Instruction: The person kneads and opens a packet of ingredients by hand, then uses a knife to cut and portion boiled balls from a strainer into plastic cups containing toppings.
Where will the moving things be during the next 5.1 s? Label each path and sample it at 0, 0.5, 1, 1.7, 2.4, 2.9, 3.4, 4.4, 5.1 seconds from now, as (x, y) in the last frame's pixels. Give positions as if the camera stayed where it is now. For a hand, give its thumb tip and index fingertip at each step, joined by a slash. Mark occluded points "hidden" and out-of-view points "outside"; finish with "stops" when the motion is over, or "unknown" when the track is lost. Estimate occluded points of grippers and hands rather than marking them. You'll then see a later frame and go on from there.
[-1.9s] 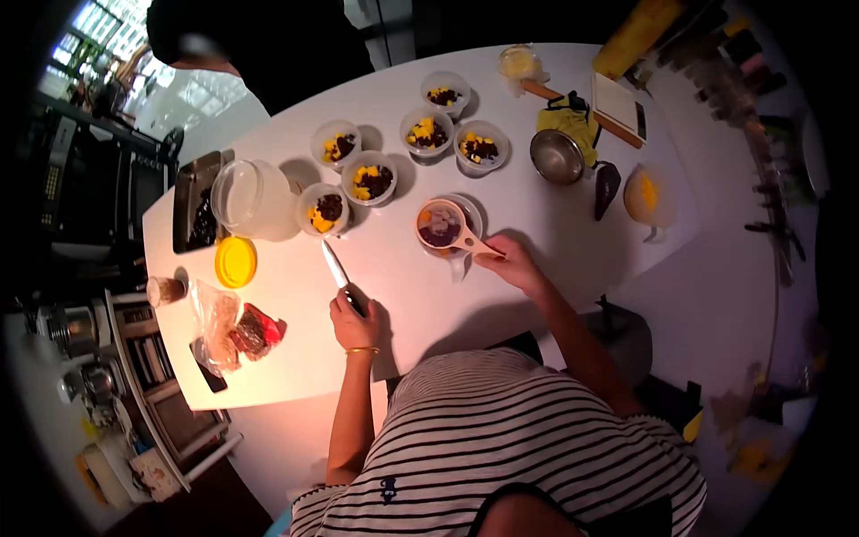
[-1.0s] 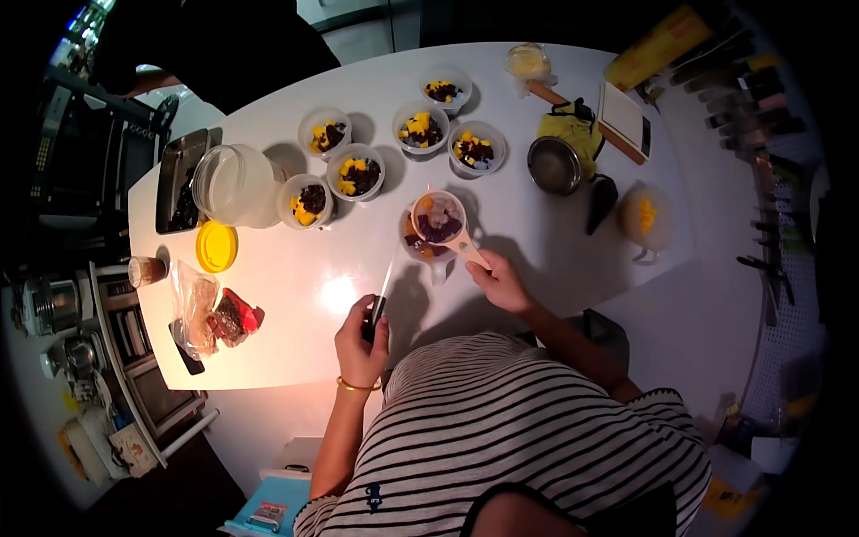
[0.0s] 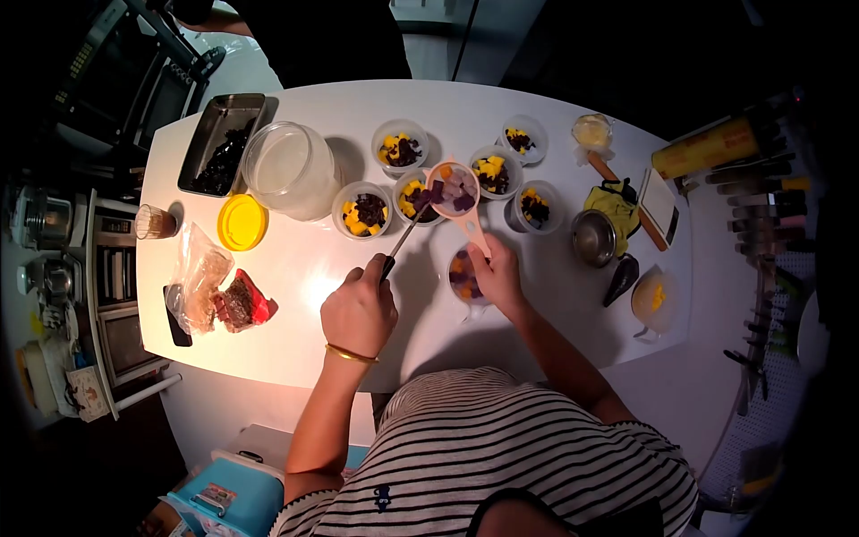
pink plastic strainer: (456, 196) (451, 197) (454, 198) (436, 198) (390, 198) (389, 199) (386, 204) (398, 201) (397, 211)
black-handled knife: (399, 243) (393, 243) (406, 244) (410, 258) (358, 261) (357, 266) (356, 269) (340, 268) (338, 271)
left hand: (384, 285)/(383, 258) (379, 282)/(377, 257) (392, 281)/(391, 256) (391, 296)/(391, 268) (352, 301)/(346, 275) (349, 305)/(343, 281) (350, 309)/(343, 285) (336, 305)/(328, 282) (337, 310)/(328, 287)
right hand: (470, 245)/(475, 247) (466, 244)/(471, 246) (472, 246)/(476, 248) (458, 248)/(461, 249) (410, 245)/(417, 247) (407, 247)/(416, 252) (407, 252)/(414, 253) (419, 249)/(422, 248) (418, 260)/(425, 262)

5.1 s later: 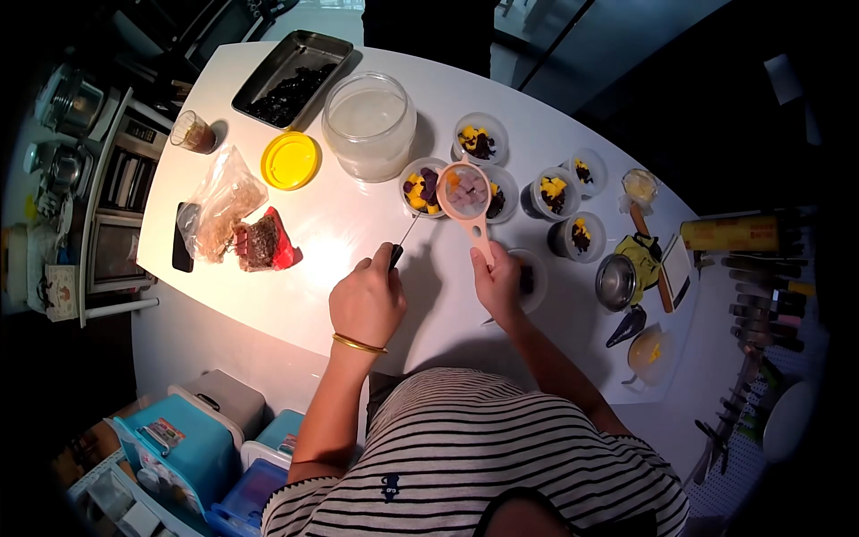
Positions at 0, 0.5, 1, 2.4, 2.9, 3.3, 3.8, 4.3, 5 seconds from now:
pink plastic strainer: (466, 199) (493, 203) (482, 207) (468, 194) (475, 195) (470, 196) (482, 196) stops
black-handled knife: (403, 238) (440, 246) (446, 251) (418, 236) (411, 227) (427, 236) (392, 223) (412, 219) (391, 204)
left hand: (390, 276)/(387, 250) (420, 283)/(423, 252) (425, 288)/(427, 261) (402, 274)/(400, 246) (399, 265)/(397, 239) (410, 272)/(409, 247) (381, 258)/(377, 233) (391, 243)/(390, 231) (374, 239)/(375, 214)
right hand: (473, 251)/(477, 255) (498, 256)/(495, 258) (487, 261)/(492, 265) (474, 246)/(478, 247) (481, 247)/(482, 249) (479, 249)/(480, 252) (485, 249)/(487, 249) (495, 251)/(497, 257) (492, 254)/(493, 251)

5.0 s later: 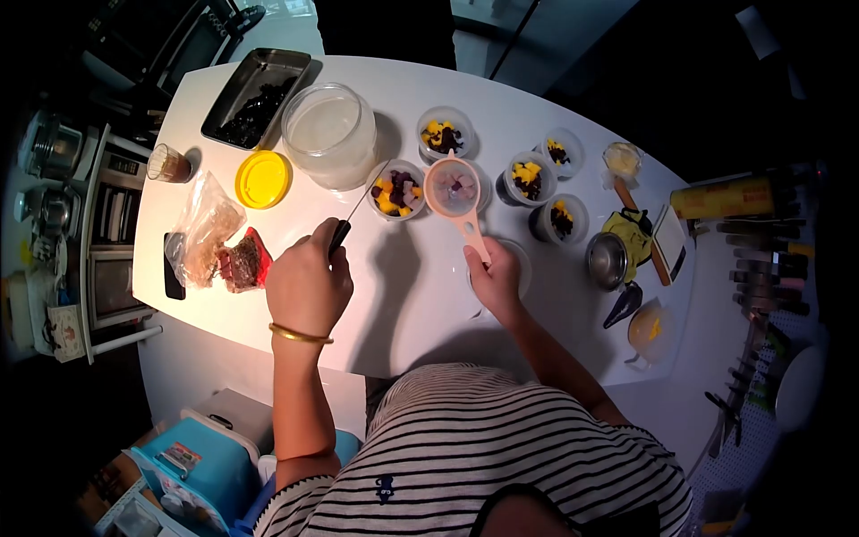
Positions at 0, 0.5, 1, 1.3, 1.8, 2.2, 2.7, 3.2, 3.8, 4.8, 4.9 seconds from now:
pink plastic strainer: (455, 195) (443, 201) (450, 197) (446, 198) (463, 197) (506, 208) (505, 206) (503, 206) (499, 209) (498, 201) (497, 200)
black-handled knife: (350, 215) (404, 243) (370, 241) (408, 248) (369, 237) (482, 246) (469, 242) (455, 234) (469, 232) (477, 247) (474, 243)
left hand: (337, 252)/(335, 227) (385, 281)/(385, 260) (362, 280)/(356, 254) (390, 283)/(386, 266) (360, 278)/(355, 254) (462, 281)/(463, 256) (449, 275)/(449, 249) (440, 267)/(437, 245) (448, 267)/(449, 241) (455, 281)/(457, 256) (453, 278)/(453, 254)
right hand: (466, 249)/(467, 247) (460, 253)/(462, 254) (462, 250)/(466, 249) (460, 253)/(464, 254) (472, 250)/(475, 250) (512, 262)/(508, 260) (512, 256)/(507, 259) (510, 256)/(508, 259) (508, 261)/(509, 263) (508, 256)/(508, 257) (507, 253)/(508, 256)

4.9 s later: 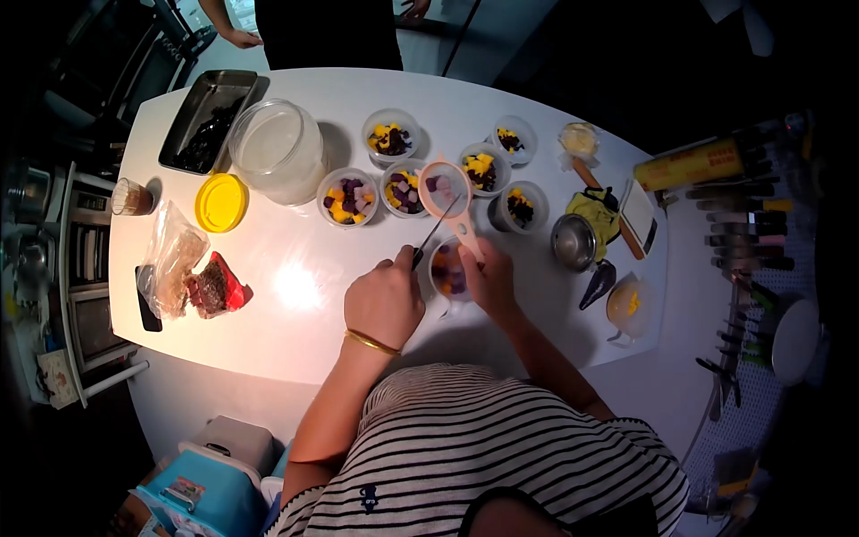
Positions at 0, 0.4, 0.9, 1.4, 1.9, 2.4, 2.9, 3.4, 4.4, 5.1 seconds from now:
pink plastic strainer: (448, 196) (454, 192) (491, 204) (486, 268) (479, 271) (466, 273) (469, 274) (471, 273) (466, 275) (471, 281)
black-handled knife: (425, 242) (401, 234) (380, 241) (430, 294) (469, 275) (475, 266) hidden hidden (437, 281) (421, 295)
left hand: (409, 279)/(407, 256) (386, 277)/(380, 252) (365, 280)/(363, 253) (407, 324)/(409, 302) (445, 282)/(438, 277) (446, 263)/(443, 259) (472, 253)/(463, 251) (461, 250)/(450, 253) (408, 297)/(409, 289) (399, 329)/(403, 301)
right hand: (464, 248)/(466, 250) (463, 247)/(467, 250) (496, 257)/(495, 265) (510, 315)/(511, 303) (504, 295)/(499, 276) (506, 284)/(488, 271) (500, 293)/(490, 292) (490, 305)/(488, 304) (486, 307)/(476, 300) (498, 308)/(493, 310)

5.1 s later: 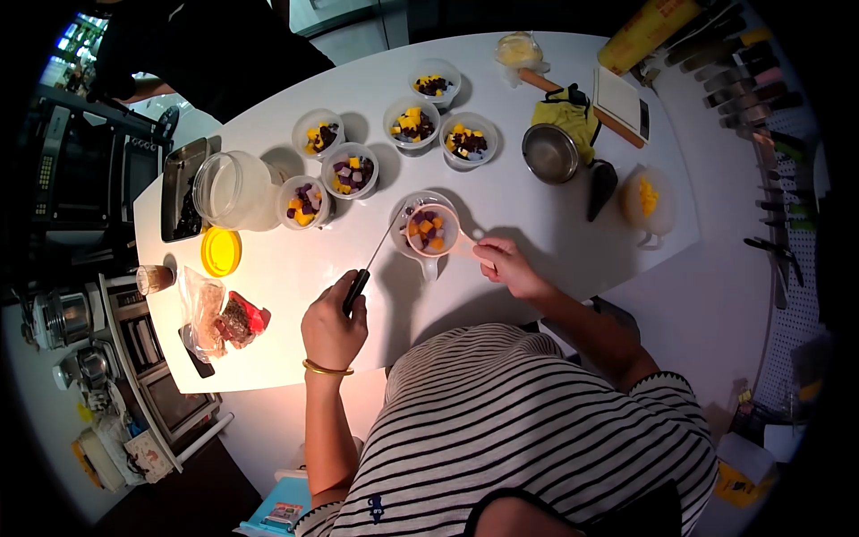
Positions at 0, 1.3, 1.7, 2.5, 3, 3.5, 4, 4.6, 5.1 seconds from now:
pink plastic strainer: (439, 232) (444, 224) (440, 224) (434, 213) (391, 169) (381, 156) (383, 157) (380, 158) (381, 150)
black-handled knife: (370, 263) (375, 270) (363, 267) (372, 273) (358, 225) (335, 220) (356, 216) (350, 220) (333, 207)
left hand: (360, 300)/(355, 274) (367, 306)/(358, 284) (359, 304)/(351, 282) (364, 310)/(356, 287) (356, 269)/(346, 245) (339, 257)/(326, 236) (356, 255)/(346, 234) (350, 259)/(344, 238) (328, 250)/(323, 229)
right hand: (477, 249)/(475, 253) (479, 248)/(477, 258) (477, 246)/(477, 258) (470, 238)/(468, 249) (426, 202)/(424, 206) (416, 187)/(415, 193) (417, 186)/(416, 189) (413, 188)/(411, 190) (412, 183)/(410, 185)

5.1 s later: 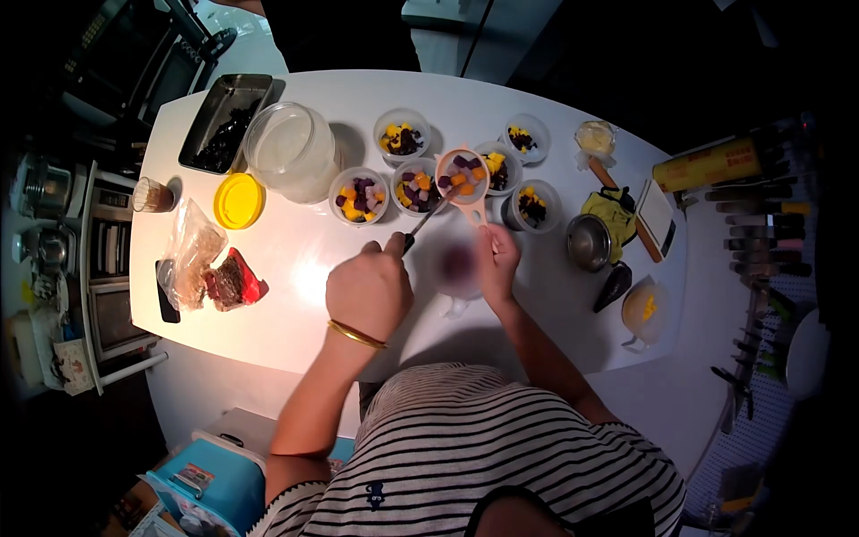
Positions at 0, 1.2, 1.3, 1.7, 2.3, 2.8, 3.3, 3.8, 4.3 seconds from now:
pink plastic strainer: (464, 184) (447, 155) (456, 159) (498, 179) (536, 170) (530, 177) stops
black-handled knife: (417, 227) (375, 160) (389, 187) (437, 226) (505, 202) (483, 203) (487, 208) (492, 207) (478, 202)
left hand: (395, 267)/(397, 243) (344, 188)/(357, 163) (360, 214)/(368, 186) (413, 258)/(415, 231) (486, 233)/(485, 218) (469, 235)/(465, 218) (471, 240)/(469, 218) (473, 239)/(472, 219) (463, 234)/(460, 221)
right hand: (482, 229)/(476, 229) (474, 195)/(468, 201) (484, 201)/(477, 207) (516, 223)/(508, 228) (543, 215)/(536, 216) (537, 221)/(530, 224) stops

